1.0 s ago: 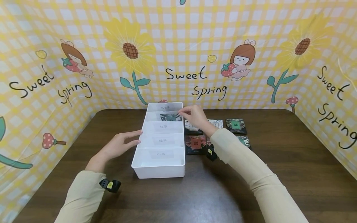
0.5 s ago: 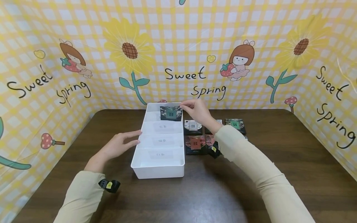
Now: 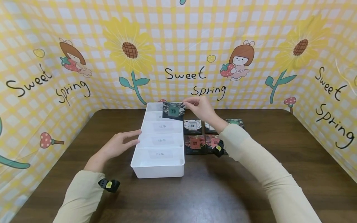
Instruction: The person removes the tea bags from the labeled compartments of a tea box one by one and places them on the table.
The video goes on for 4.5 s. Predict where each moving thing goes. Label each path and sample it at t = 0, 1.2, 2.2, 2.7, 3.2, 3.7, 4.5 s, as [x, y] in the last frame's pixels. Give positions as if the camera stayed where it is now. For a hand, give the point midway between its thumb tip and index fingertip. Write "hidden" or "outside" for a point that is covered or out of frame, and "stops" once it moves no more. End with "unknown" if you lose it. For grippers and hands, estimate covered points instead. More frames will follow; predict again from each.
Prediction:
teal-label tea bag: [173, 111] [190, 112] [200, 119] [201, 128] [202, 140] [201, 153] [199, 163]
right hand: [177, 104] [195, 105] [205, 112] [207, 120] [207, 132] [205, 144] [201, 150]

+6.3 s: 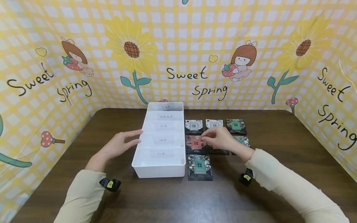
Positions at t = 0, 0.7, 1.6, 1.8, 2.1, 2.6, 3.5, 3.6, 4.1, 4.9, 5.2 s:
right hand: [196, 138] [187, 120] [178, 112] [176, 110] [174, 110] [173, 109] [173, 109] [173, 109] [173, 108] [173, 106] [173, 102]

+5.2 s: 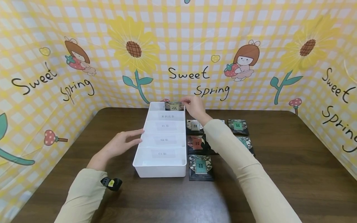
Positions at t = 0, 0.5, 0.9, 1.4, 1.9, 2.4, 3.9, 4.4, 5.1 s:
yellow-label tea bag: [175, 107] [174, 102] [177, 101] [185, 104] [191, 108] [199, 112] [220, 134] [223, 144] [226, 157]
right hand: [175, 102] [177, 95] [181, 95] [189, 97] [196, 100] [204, 105] [224, 124] [226, 134] [227, 144]

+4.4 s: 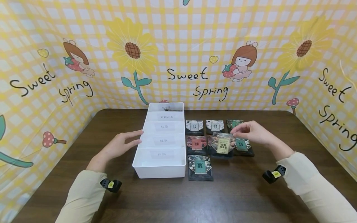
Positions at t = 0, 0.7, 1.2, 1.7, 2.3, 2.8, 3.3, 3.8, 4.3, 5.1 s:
yellow-label tea bag: [222, 144] [225, 157] [225, 162] [224, 165] stops
right hand: [225, 134] [226, 144] [224, 149] [224, 152] [223, 148] [210, 133] [196, 120] [188, 114] [181, 114] [176, 110]

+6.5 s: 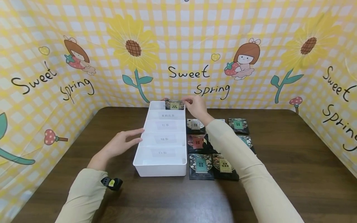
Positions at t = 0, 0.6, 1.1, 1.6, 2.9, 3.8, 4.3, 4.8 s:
yellow-label tea bag: [175, 105] [175, 104] [180, 103] [188, 104] [211, 115] [229, 128] [240, 139] [248, 149]
right hand: [176, 101] [179, 96] [184, 95] [192, 97] [218, 107] [236, 119] [246, 130] [253, 139]

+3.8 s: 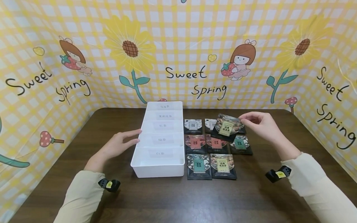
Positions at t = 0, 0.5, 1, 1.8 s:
yellow-label tea bag: [226, 128] [237, 138] [245, 149] [250, 164]
right hand: [233, 119] [243, 130] [250, 139] [251, 151]

